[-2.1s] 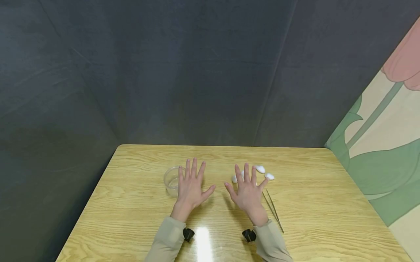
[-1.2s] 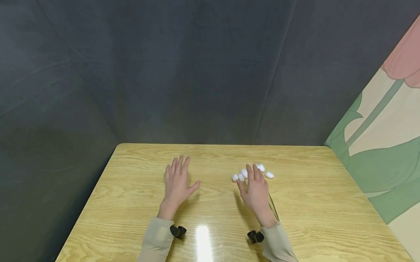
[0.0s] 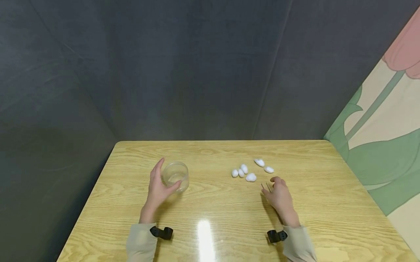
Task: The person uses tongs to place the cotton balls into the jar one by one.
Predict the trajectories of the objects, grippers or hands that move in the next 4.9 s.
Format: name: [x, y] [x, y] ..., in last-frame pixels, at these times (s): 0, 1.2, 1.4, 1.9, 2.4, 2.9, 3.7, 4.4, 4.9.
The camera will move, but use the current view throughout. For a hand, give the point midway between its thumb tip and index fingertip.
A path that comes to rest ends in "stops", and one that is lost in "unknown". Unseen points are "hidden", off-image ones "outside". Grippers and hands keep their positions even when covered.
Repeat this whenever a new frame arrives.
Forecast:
metal tongs: [268, 190] [271, 198] [271, 198] [274, 195] [277, 191] [282, 187] [284, 181] [281, 175] [280, 175]
right hand: [272, 186] [277, 202] [278, 203] [282, 200] [286, 196] [291, 192] [293, 187] [292, 181] [293, 179]

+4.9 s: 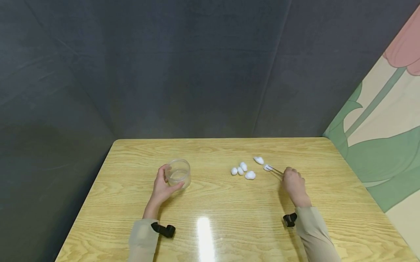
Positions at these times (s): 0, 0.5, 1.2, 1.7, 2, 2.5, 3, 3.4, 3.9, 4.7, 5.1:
metal tongs: [281, 173] [280, 173] [281, 172] [280, 170] [276, 169] [267, 168] [260, 166] [254, 164] [241, 161] [225, 159] [218, 159]
white cotton ball: [268, 167] [268, 168] [268, 163] [266, 161] [262, 159] [253, 159] [246, 156] [239, 155] [226, 152] [210, 151] [202, 153]
right hand: [292, 177] [293, 177] [291, 177] [289, 174] [285, 173] [277, 172] [269, 170] [264, 167] [252, 164] [235, 161] [227, 162]

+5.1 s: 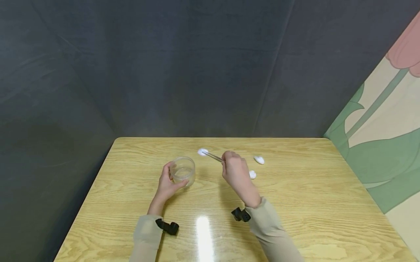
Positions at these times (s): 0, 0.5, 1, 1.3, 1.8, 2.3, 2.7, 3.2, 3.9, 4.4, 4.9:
metal tongs: [219, 159] [206, 165] [202, 169] [201, 170] [207, 169] [212, 168] [218, 168] [225, 167] [232, 167] [237, 167] [244, 168]
white cotton ball: [203, 152] [191, 160] [187, 165] [184, 176] stops
right hand: [228, 161] [216, 166] [212, 171] [211, 172] [215, 172] [221, 171] [228, 171] [235, 170] [242, 171] [247, 172] [253, 173]

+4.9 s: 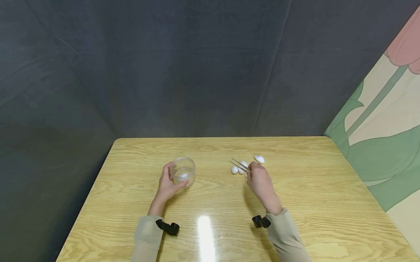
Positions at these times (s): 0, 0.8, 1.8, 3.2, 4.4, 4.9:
metal tongs: [244, 167] [255, 167] [268, 165] [269, 166] [270, 164] [266, 163]
right hand: [253, 172] [266, 171] [278, 170] [280, 169] [279, 168] [276, 167]

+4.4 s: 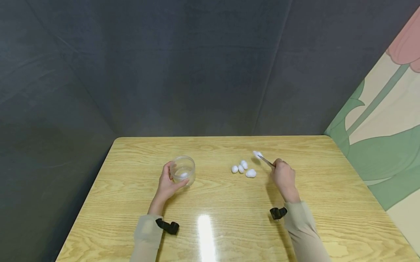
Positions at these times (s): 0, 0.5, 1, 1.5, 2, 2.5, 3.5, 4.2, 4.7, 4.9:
metal tongs: [270, 163] [266, 162] [263, 162] [259, 161] [253, 161] [244, 162] [227, 163] [217, 166] [208, 168] [204, 169]
white cotton ball: [258, 154] [254, 153] [250, 151] [246, 151] [239, 150] [229, 152] [214, 155] [202, 158] [193, 162] [189, 164]
right hand: [279, 168] [276, 167] [272, 167] [268, 166] [262, 165] [253, 166] [238, 168] [227, 169] [218, 171] [215, 172]

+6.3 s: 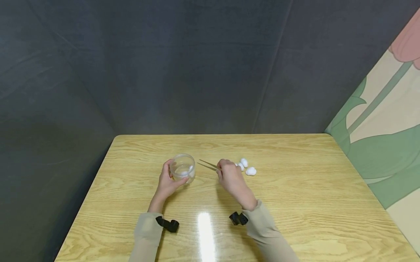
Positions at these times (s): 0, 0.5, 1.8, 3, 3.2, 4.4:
metal tongs: [212, 167] [219, 166] [239, 164] [253, 167] stops
right hand: [223, 170] [230, 170] [248, 170] [263, 170] [263, 171] [264, 174]

